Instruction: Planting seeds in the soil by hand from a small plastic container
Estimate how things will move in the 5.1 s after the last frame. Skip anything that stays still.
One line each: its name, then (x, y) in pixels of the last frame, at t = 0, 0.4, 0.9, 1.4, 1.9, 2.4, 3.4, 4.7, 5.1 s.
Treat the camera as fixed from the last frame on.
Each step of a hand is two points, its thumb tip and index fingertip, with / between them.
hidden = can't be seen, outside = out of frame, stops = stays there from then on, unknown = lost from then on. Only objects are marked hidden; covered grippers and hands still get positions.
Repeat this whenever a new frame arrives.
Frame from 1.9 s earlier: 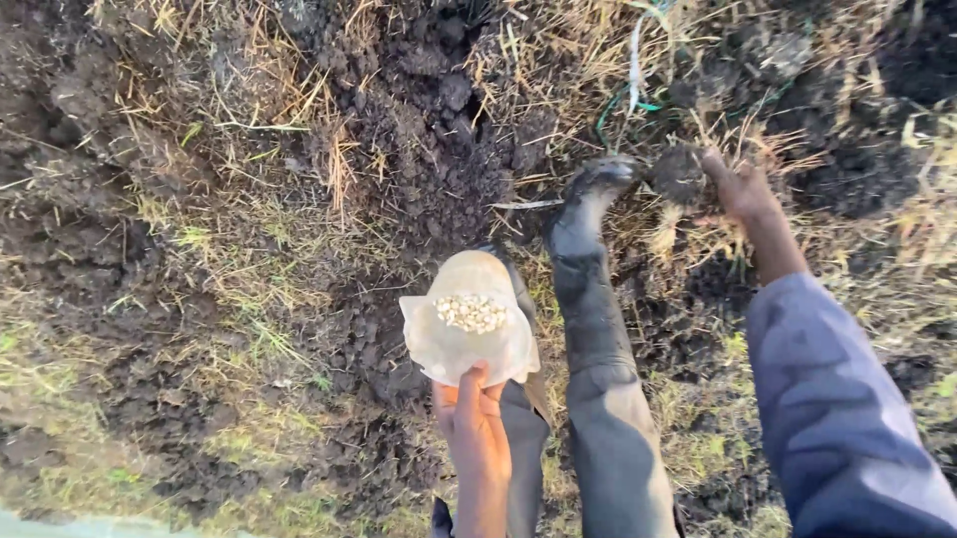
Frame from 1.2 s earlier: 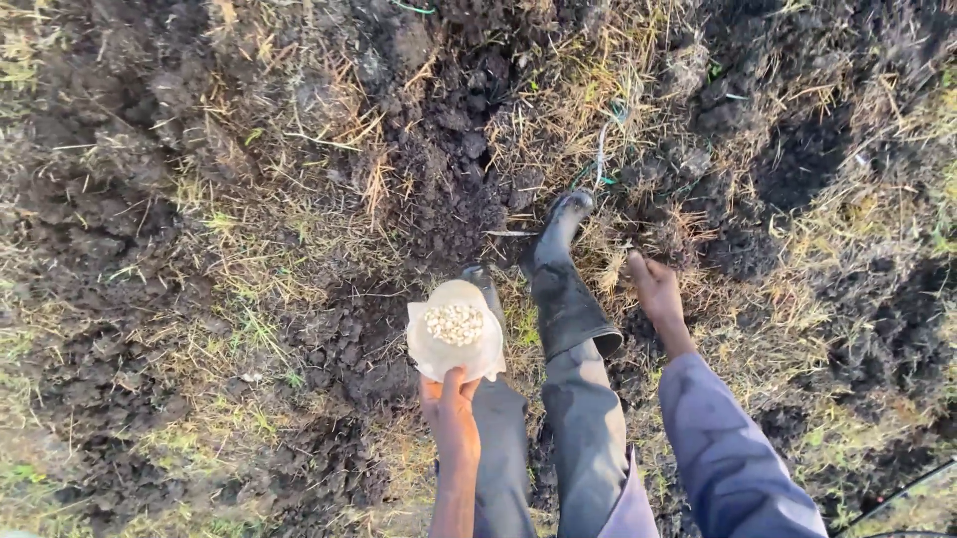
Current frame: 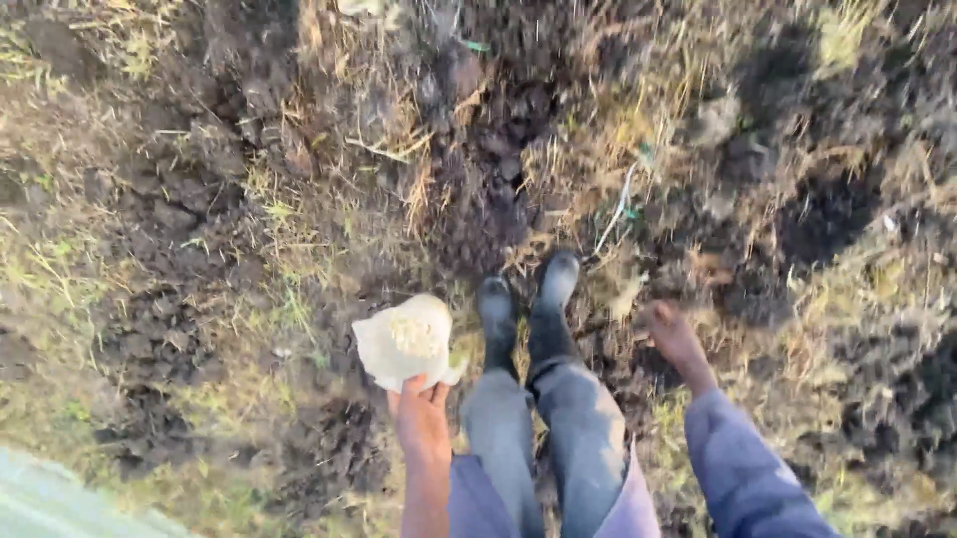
translucent plastic seed jug: (405, 342) (377, 305) (292, 202) (352, 155) (394, 140) (416, 143) (402, 55) (400, 40) (400, 40)
left hand: (426, 377)/(393, 358) (393, 348)/(367, 326) (318, 252)/(294, 236) (357, 190)/(347, 184) (401, 168)/(394, 165) (411, 170)/(410, 159) (398, 76)/(391, 65) (377, 50)/(361, 55) (376, 67)/(364, 67)
right hand: (639, 309)/(635, 320) (620, 294)/(620, 307) (536, 221)/(536, 232) (485, 179)/(496, 175) (528, 134)/(545, 104) (505, 132)/(519, 112) (486, 138)/(507, 107) (493, 152)/(497, 111) (512, 108)/(507, 104)

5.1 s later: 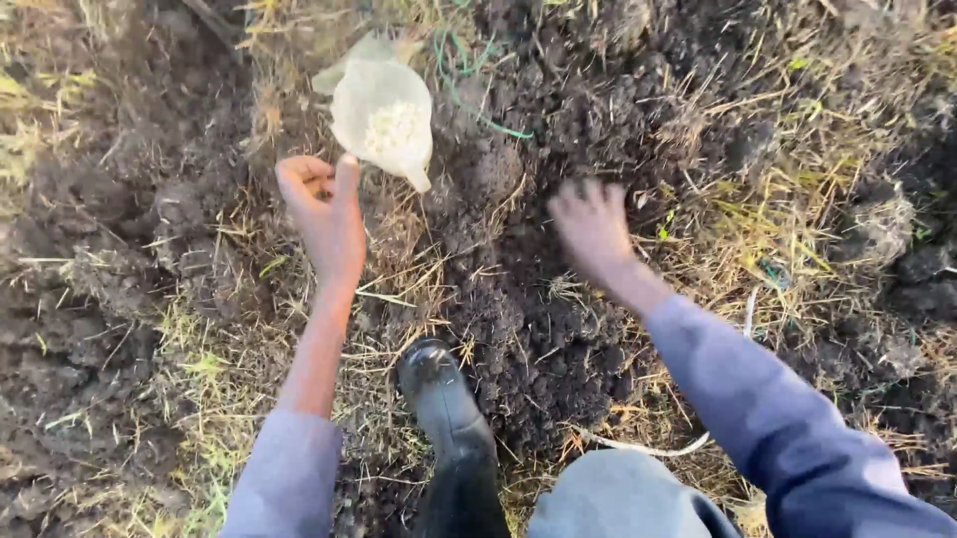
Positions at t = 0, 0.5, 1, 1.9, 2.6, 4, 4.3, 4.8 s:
handful of white seeds: hidden hidden hidden (369, 115) (425, 206) (520, 276) (511, 273) (518, 277)
left hand: (347, 164)/(324, 165) (385, 124)/(392, 117) (393, 140)/(401, 143) (372, 114)/(375, 97) (421, 199)/(440, 180) (531, 278)/(542, 259) (527, 273)/(535, 257) (533, 278)/(540, 264)
right hand: (565, 217)/(557, 212) (590, 239)/(604, 231) (566, 258)/(559, 270) (565, 255)/(561, 237) (564, 257)/(560, 248) stops

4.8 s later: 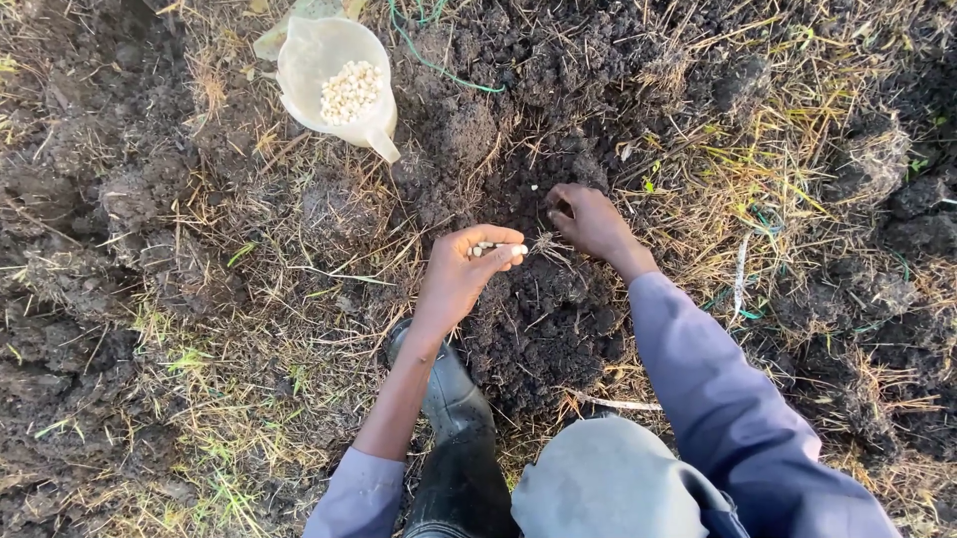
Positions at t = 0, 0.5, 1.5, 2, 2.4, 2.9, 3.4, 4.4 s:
handful of white seeds: (499, 250) (488, 236) (467, 233) (457, 231) (458, 227) (445, 231) (461, 229) (270, 72)
left hand: (516, 249)/(523, 233) (495, 241)/(509, 214) (467, 234)/(484, 208) (459, 229)/(476, 203) (457, 229)/(476, 200) (445, 234)/(462, 205) (460, 229)/(479, 202) (263, 59)/(284, 38)
right hand: (553, 218)/(550, 209) (542, 213)/(528, 205) (529, 269)/(519, 247) (502, 281)/(503, 265) (492, 254)/(503, 237) (501, 240)/(502, 210) (534, 258)/(529, 247) (543, 254)/(531, 239)

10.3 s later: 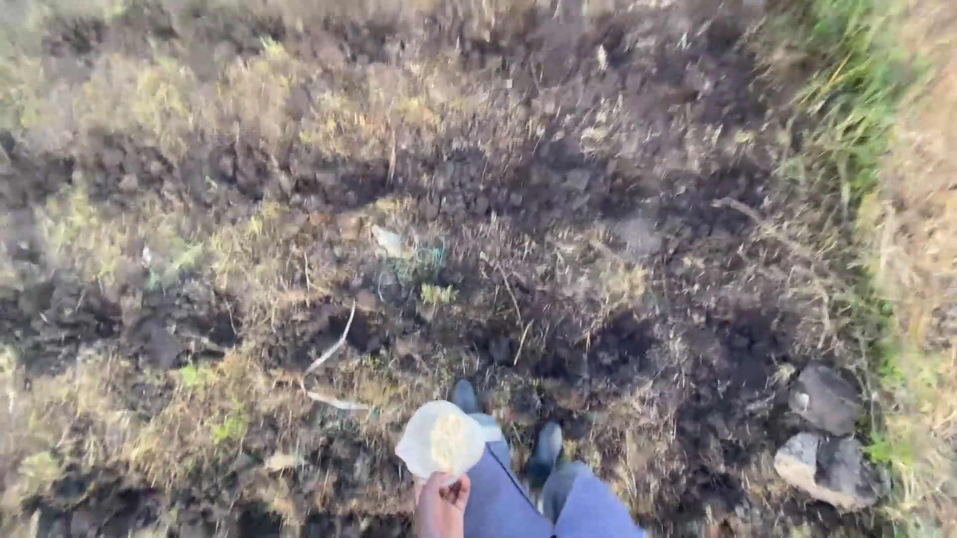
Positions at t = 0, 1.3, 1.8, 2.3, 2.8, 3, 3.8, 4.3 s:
translucent plastic seed jug: (441, 441) (441, 370) (433, 369) (436, 369) (430, 367) (425, 365) (434, 382) (436, 391)
left hand: (449, 467)/(440, 465) (447, 373)/(436, 377) (439, 373)/(432, 377) (441, 374)/(435, 377) (435, 371)/(429, 375) (431, 370)/(420, 372) (423, 386)/(416, 387) (424, 406)/(419, 406)

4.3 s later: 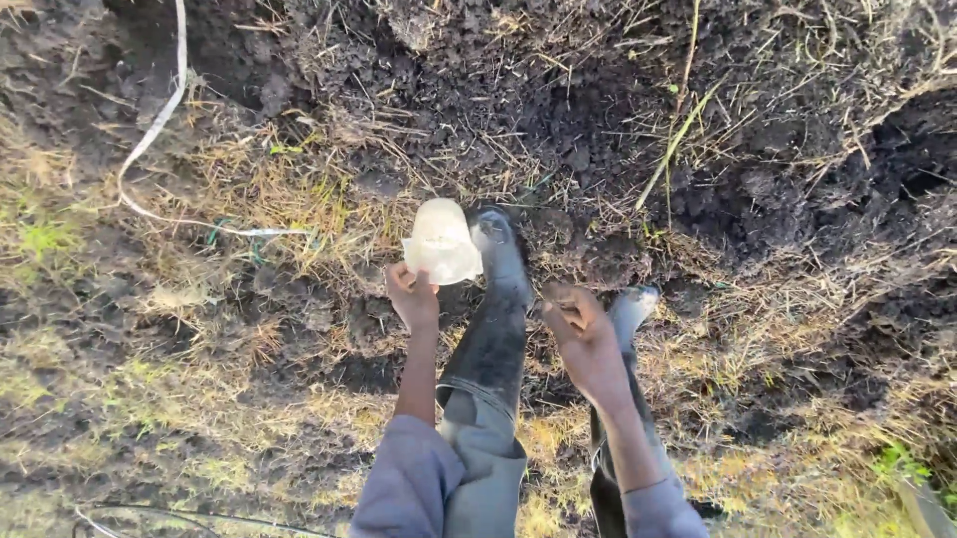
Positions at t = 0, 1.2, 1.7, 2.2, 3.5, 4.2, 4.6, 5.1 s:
handful of white seeds: hidden hidden (438, 280) (443, 281) (591, 252) (605, 273) (578, 328) (554, 288)
left hand: (422, 272)/(410, 267) (450, 249)/(444, 241) (439, 275)/(436, 259) (435, 275)/(437, 257) (594, 249)/(615, 225) (606, 260)/(620, 222) (570, 315)/(583, 286) (546, 272)/(556, 248)
right hand: (549, 308)/(543, 293) (600, 317)/(594, 310) (606, 323)/(600, 313) (613, 323)/(606, 312) (637, 310)/(626, 298) (634, 305)/(625, 295) (598, 244)/(596, 227) (550, 148)/(537, 97)

